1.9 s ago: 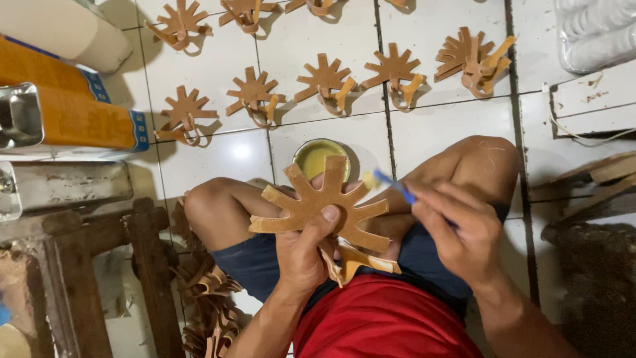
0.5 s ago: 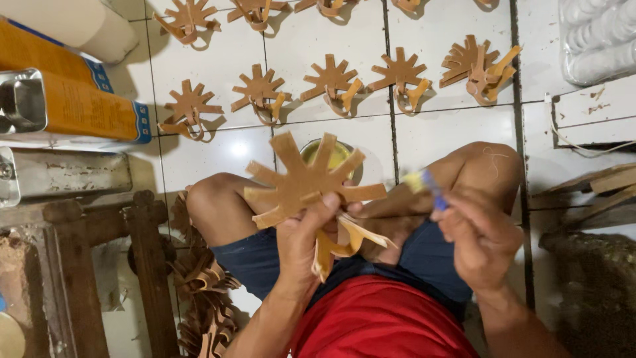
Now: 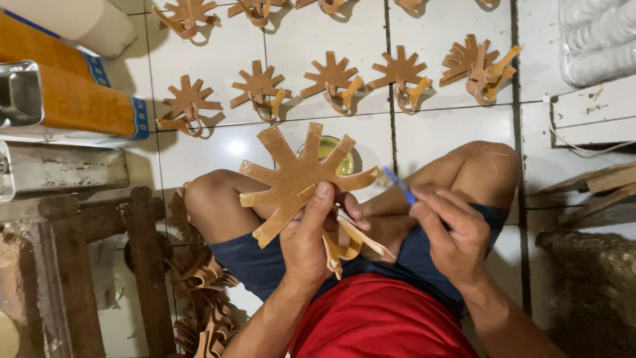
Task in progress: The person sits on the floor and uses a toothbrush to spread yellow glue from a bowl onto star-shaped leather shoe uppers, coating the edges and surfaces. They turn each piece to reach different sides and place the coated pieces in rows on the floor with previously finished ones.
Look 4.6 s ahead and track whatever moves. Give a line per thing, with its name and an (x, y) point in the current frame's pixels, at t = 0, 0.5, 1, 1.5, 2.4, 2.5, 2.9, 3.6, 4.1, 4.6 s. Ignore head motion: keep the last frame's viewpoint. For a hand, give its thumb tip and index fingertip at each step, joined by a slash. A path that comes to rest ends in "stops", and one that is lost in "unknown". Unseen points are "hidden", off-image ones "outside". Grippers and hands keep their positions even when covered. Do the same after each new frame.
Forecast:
blue toothbrush: (407, 194) (458, 163) (412, 191) (392, 176) (399, 209) (391, 206) (410, 180) (358, 165) (438, 154) (390, 192)
star-shaped tan leather shoe upper: (302, 187) (298, 188) (291, 180) (291, 181) (276, 186) (273, 187) (276, 189) (242, 199) (279, 191) (281, 191)
left hand: (320, 190)/(342, 191) (314, 188)/(334, 188) (323, 191)/(323, 180) (299, 182)/(327, 189) (315, 196)/(303, 183) (317, 192)/(308, 186) (319, 195)/(311, 190) (287, 205)/(278, 190) (327, 202)/(273, 143) (329, 200)/(316, 188)
right hand: (420, 205)/(418, 187) (464, 180)/(459, 163) (427, 202)/(421, 184) (405, 187)/(400, 169) (415, 219)/(408, 201) (405, 215)/(399, 197) (426, 193)/(414, 182) (365, 173)/(357, 157) (448, 169)/(441, 150) (403, 200)/(396, 181)

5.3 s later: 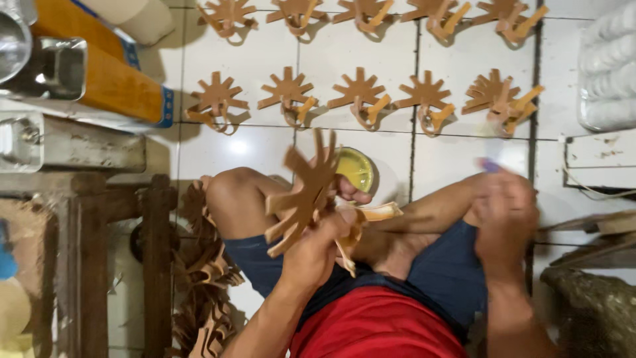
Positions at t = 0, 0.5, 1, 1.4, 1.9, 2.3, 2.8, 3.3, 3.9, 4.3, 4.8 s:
blue toothbrush: (491, 161) (397, 266) (437, 267) (446, 275) (470, 201) (479, 117) (441, 102) (453, 141) (424, 171) (415, 167) (418, 166)
star-shaped tan leather shoe upper: (318, 197) (332, 181) (365, 201) (372, 213) (437, 156) (442, 99) (423, 96) (428, 97) stops
left hand: (348, 211)/(344, 181) (339, 176)/(365, 175) (381, 226)/(345, 182) (389, 239)/(354, 192) (365, 242)/(370, 229) (363, 238)/(368, 225) (367, 236)/(372, 224) (361, 234)/(367, 222) (163, 278)/(159, 267) (172, 338)/(164, 329) (206, 356)/(199, 334)
right hand: (495, 178)/(484, 165) (375, 254)/(389, 227) (408, 239)/(415, 238) (412, 245)/(407, 237) (459, 193)/(460, 181) (464, 104)/(468, 98) (425, 91)/(423, 87) (435, 122)/(434, 119) (400, 157)/(398, 152) (390, 158)/(385, 160) (396, 161)/(391, 161)

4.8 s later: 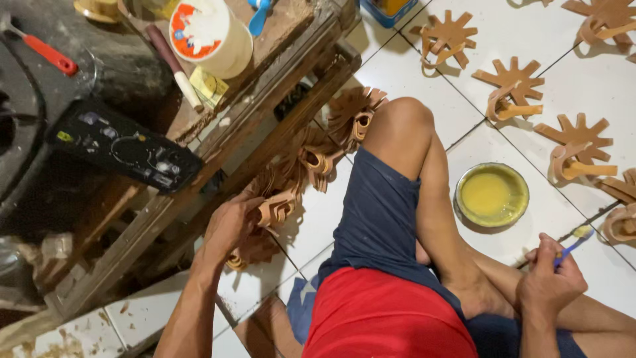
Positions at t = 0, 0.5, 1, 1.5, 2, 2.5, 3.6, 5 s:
blue toothbrush: (564, 254) (484, 236) (579, 270) (590, 293) (548, 263) (616, 314) (496, 208) (615, 265)
star-shaped tan leather shoe upper: (275, 206) (427, 225) (495, 242) (505, 261) (511, 260) (518, 252) (428, 209) (482, 265)
left hand: (257, 216)/(264, 198) (435, 196)/(444, 192) (511, 252)/(511, 243) (536, 263)/(531, 260) (518, 266)/(532, 260) (491, 226)/(503, 192) (422, 176)/(426, 170) (512, 239)/(522, 226)
right hand: (548, 230)/(538, 226) (458, 230)/(451, 227) (542, 252)/(527, 245) (553, 267)/(535, 258) (550, 267)/(517, 255) (555, 267)/(559, 263) (494, 210)/(494, 205) (607, 286)/(614, 267)

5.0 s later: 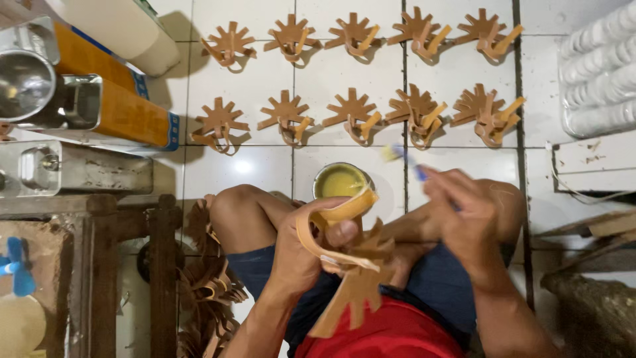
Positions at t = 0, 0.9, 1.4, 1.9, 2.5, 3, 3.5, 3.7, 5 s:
blue toothbrush: (419, 173) (408, 206) (444, 174) (406, 211) (474, 177) (415, 193) (408, 197) (416, 207) (383, 199)
star-shaped tan leather shoe upper: (353, 259) (354, 251) (343, 250) (347, 249) (329, 239) (354, 225) (346, 236) (343, 237) (358, 236)
left hand: (349, 226)/(352, 206) (335, 241)/(357, 220) (340, 252)/(348, 228) (351, 259)/(361, 223) (323, 234)/(324, 217) (362, 232)/(366, 208) (346, 235)/(354, 215) (346, 234)/(356, 218) (350, 245)/(361, 240)
right hand: (428, 189)/(420, 174) (421, 219)/(411, 205) (454, 190)/(447, 177) (422, 221)/(415, 204) (478, 183)/(467, 167) (400, 207)/(397, 196) (420, 207)/(410, 192) (428, 207)/(417, 197) (375, 210)/(371, 208)

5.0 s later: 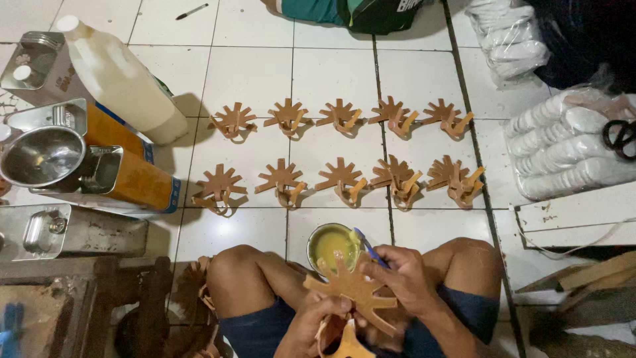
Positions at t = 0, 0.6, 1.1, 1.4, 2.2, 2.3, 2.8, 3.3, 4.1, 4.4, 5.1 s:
blue toothbrush: (374, 256) (367, 248) (488, 227) (402, 253) (402, 244) (402, 245) (419, 244) (387, 239) (389, 258) (401, 259) (391, 258)
star-shaped tan leather shoe upper: (352, 293) (291, 269) (352, 269) (355, 285) (318, 259) (322, 264) (331, 264) (324, 278) (330, 285) stops
left hand: (344, 303)/(355, 297) (294, 277)/(299, 270) (354, 275)/(356, 257) (366, 291)/(358, 263) (326, 259)/(329, 247) (330, 265)/(333, 253) (340, 262)/(345, 245) (329, 279)/(337, 251) (338, 284)/(344, 255) stops
right hand: (367, 266)/(363, 264) (376, 252)/(369, 238) (492, 232)/(478, 221) (393, 262)/(388, 252) (415, 258)/(405, 243) (416, 259)/(408, 243) (428, 254)/(421, 235) (400, 252)/(390, 234) (405, 261)/(394, 247) (412, 265)/(404, 249) (409, 267)/(399, 253)

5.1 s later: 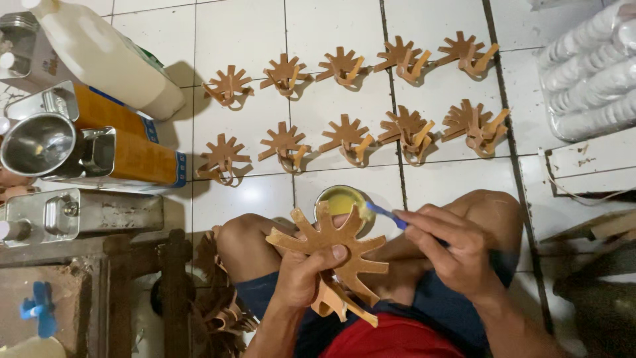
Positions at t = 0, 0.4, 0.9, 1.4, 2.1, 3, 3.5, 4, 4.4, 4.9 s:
blue toothbrush: (396, 221) (472, 196) (408, 222) (429, 185) (419, 205) (423, 192) (447, 158) (438, 169) (420, 185) (408, 198)
star-shaped tan leather shoe upper: (333, 249) (315, 238) (327, 235) (326, 234) (350, 217) (361, 204) (368, 146) (358, 158) (327, 181) (326, 201)
left hand: (337, 250)/(345, 220) (321, 234)/(324, 201) (332, 229)/(332, 195) (325, 231)/(326, 199) (298, 208)/(294, 199) (382, 195)/(383, 187) (388, 150)/(383, 141) (373, 160)/(375, 159) (344, 188)/(348, 182) (342, 208)/(346, 201)
right hand: (416, 229)/(404, 214) (482, 209)/(467, 194) (414, 225)/(410, 207) (439, 199)/(432, 183) (401, 213)/(398, 211) (407, 198)/(406, 194) (457, 171)/(448, 154) (449, 182)/(442, 165) (430, 201)/(426, 180) (421, 206)/(413, 187)

